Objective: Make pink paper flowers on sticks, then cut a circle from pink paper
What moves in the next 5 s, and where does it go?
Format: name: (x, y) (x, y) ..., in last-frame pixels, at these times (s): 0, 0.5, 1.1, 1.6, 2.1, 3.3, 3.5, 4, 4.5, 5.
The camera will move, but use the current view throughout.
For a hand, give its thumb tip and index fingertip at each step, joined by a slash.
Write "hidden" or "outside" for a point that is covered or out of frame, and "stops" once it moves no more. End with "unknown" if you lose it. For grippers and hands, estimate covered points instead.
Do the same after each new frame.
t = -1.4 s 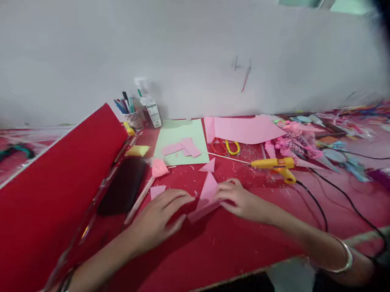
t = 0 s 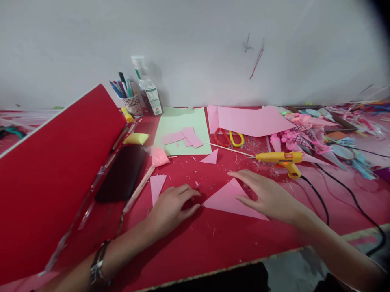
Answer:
folded pink paper sheet: (232, 200) (227, 201) (224, 198) (228, 196) (224, 187) (219, 190) stops
left hand: (197, 204)/(200, 198) (205, 212)/(215, 203) (209, 210)/(213, 200) (207, 210)/(211, 196) (207, 224)/(208, 209) (203, 210)/(195, 218) (199, 212)/(197, 209) (191, 198)/(207, 193) (203, 218)/(211, 214) (211, 213)/(214, 204)
right hand: (239, 196)/(230, 175) (235, 185)/(222, 171) (229, 194)/(226, 182) (227, 207)/(226, 180) (228, 208)/(225, 210) (216, 194)/(230, 197) (217, 194)/(229, 196) (216, 194)/(227, 196) (219, 194)/(222, 185) (222, 188)/(223, 186)

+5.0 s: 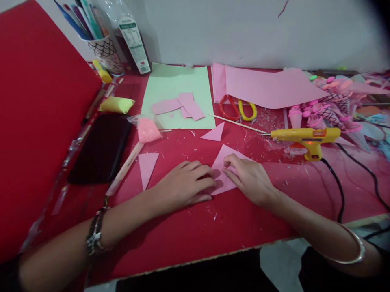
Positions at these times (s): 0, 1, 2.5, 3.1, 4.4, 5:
folded pink paper sheet: (222, 170) (226, 167) (231, 170) (231, 143) (209, 187) (209, 179)
left hand: (211, 198)/(215, 187) (201, 197)/(222, 180) (194, 199)/(219, 175) (218, 196)/(220, 170) (191, 202)/(195, 200) (192, 192)/(183, 198)
right hand: (225, 169)/(226, 167) (227, 183)/(218, 177) (266, 187)/(258, 178) (256, 150)/(245, 140) (220, 196)/(214, 199) (216, 186)/(222, 188)

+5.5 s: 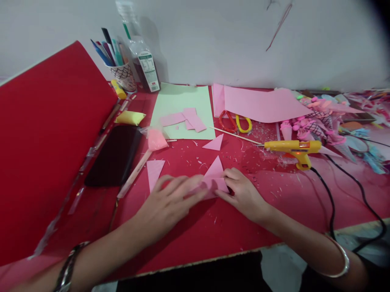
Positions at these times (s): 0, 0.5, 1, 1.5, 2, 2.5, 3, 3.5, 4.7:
folded pink paper sheet: (211, 182) (208, 185) (209, 185) (210, 185) (209, 197) (212, 201) (212, 183) (221, 186) (214, 179)
left hand: (188, 200)/(202, 193) (183, 213)/(198, 202) (176, 218)/(194, 205) (174, 212)/(192, 204) (185, 216)/(191, 219) (198, 222)/(209, 193) (203, 197)/(205, 192) (212, 189)/(212, 172) (213, 184)/(214, 172)
right hand: (216, 190)/(225, 194) (218, 190)/(218, 178) (237, 199)/(214, 200) (254, 199)/(233, 194) (218, 198)/(208, 186) (220, 212)/(208, 188) (229, 175)/(220, 185) (226, 166)/(222, 166) (229, 170)/(225, 171)

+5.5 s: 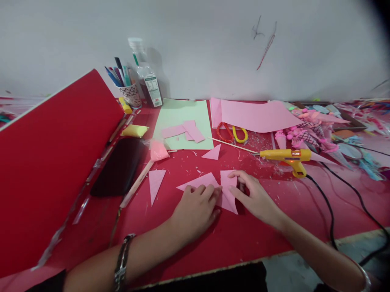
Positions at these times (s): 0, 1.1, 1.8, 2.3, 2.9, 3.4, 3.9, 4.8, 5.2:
folded pink paper sheet: (204, 183) (205, 185) (201, 184) (205, 190) (206, 189) (207, 183) (215, 212) (212, 196) (211, 196)
pink paper strip: (229, 191) (238, 193) (231, 186) (180, 138) (190, 136) stops
left hand: (219, 209)/(221, 190) (223, 249)/(229, 201) (224, 209)/(224, 202) (174, 149)/(169, 158) (200, 192)/(203, 165) (197, 216)/(210, 195) (196, 215)/(209, 208) (198, 208)/(194, 213) (197, 202)/(186, 211)
right hand: (231, 188)/(229, 180) (239, 205)/(234, 203) (235, 201)/(230, 206) (211, 207)/(205, 179) (211, 201)/(208, 169) (220, 195)/(208, 193) (225, 198)/(228, 206) (229, 204)/(229, 209) (225, 197)/(235, 207)

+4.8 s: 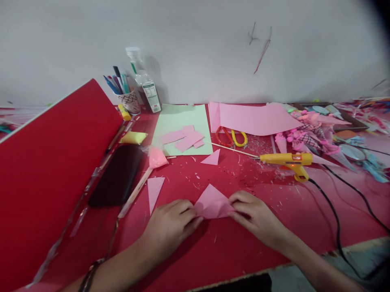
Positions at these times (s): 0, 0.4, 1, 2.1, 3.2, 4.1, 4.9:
folded pink paper sheet: (213, 204) (212, 204) (211, 203) (211, 205) (213, 205) (221, 206) (209, 197)
left hand: (198, 216)/(194, 221) (197, 210)/(186, 219) (196, 205)/(187, 217) (186, 217)/(208, 201) (185, 218)/(208, 198) (208, 223)/(217, 189) (193, 182)/(203, 165)
right hand: (230, 212)/(230, 217) (226, 203)/(236, 215) (225, 199)/(236, 211) (227, 200)/(221, 192) (241, 227)/(226, 214) (237, 212)/(225, 188) (232, 195)/(227, 197)

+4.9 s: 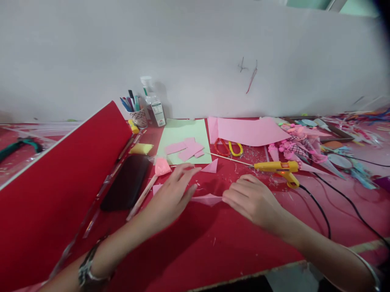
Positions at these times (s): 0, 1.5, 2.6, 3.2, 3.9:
folded pink paper sheet: (208, 200) (212, 216) (214, 193) (200, 182) (197, 180)
left hand: (195, 186)/(203, 171) (204, 203)/(198, 217) (216, 220)/(210, 175) (186, 182)/(191, 184) (198, 190)/(193, 208)
right hand: (229, 197)/(225, 200) (223, 199)/(225, 205) (219, 198)/(212, 185) (221, 180)/(215, 163) (215, 182)/(217, 192)

